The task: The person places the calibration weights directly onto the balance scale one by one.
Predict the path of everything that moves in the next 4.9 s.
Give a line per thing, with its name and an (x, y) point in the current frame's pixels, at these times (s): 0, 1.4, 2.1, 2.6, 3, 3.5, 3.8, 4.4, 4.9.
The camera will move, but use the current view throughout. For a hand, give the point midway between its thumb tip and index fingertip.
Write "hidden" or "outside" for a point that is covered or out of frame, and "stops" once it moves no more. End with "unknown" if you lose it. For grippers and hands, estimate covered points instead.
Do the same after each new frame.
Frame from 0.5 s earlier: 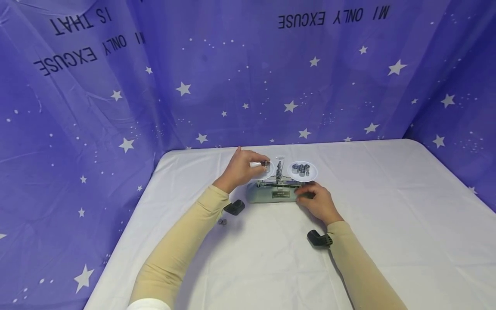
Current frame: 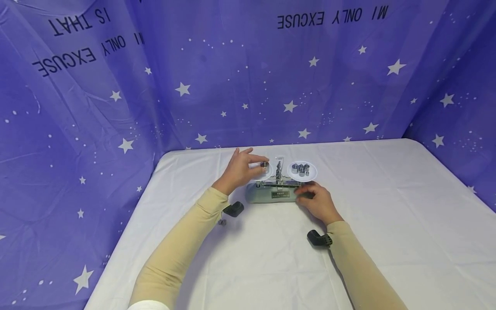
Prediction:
small steel calibration weight: (220, 222) (220, 222) (220, 222) (220, 222) (220, 222) (219, 221) (218, 220) (220, 214) (221, 204)
left hand: (266, 165) (257, 165) (232, 175) (216, 211) (217, 219) unknown

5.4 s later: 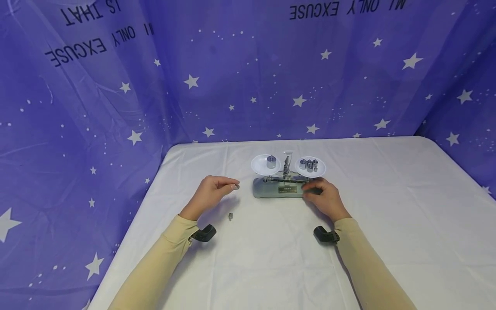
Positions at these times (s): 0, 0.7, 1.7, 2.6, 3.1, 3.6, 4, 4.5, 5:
small steel calibration weight: (236, 187) (243, 167) (258, 151) (264, 159) stops
left hand: (235, 186) (242, 166) (260, 149) (263, 157) (264, 159) (264, 157) (250, 155) (225, 187) (228, 213)

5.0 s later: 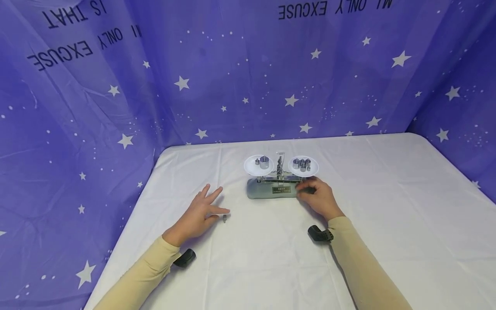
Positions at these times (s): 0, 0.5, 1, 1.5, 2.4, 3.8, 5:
small steel calibration weight: (225, 218) (224, 219) (224, 219) (224, 217) (224, 215) (230, 173) (249, 158)
left hand: (222, 215) (223, 220) (223, 221) (223, 219) (224, 217) (230, 171) (250, 156)

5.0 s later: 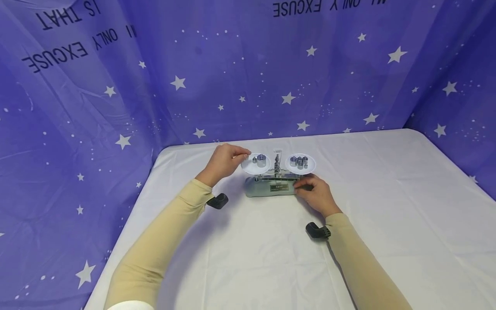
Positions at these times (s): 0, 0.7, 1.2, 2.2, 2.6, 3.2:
left hand: (247, 155) (251, 158) (251, 158) (240, 153) (225, 149) (219, 156)

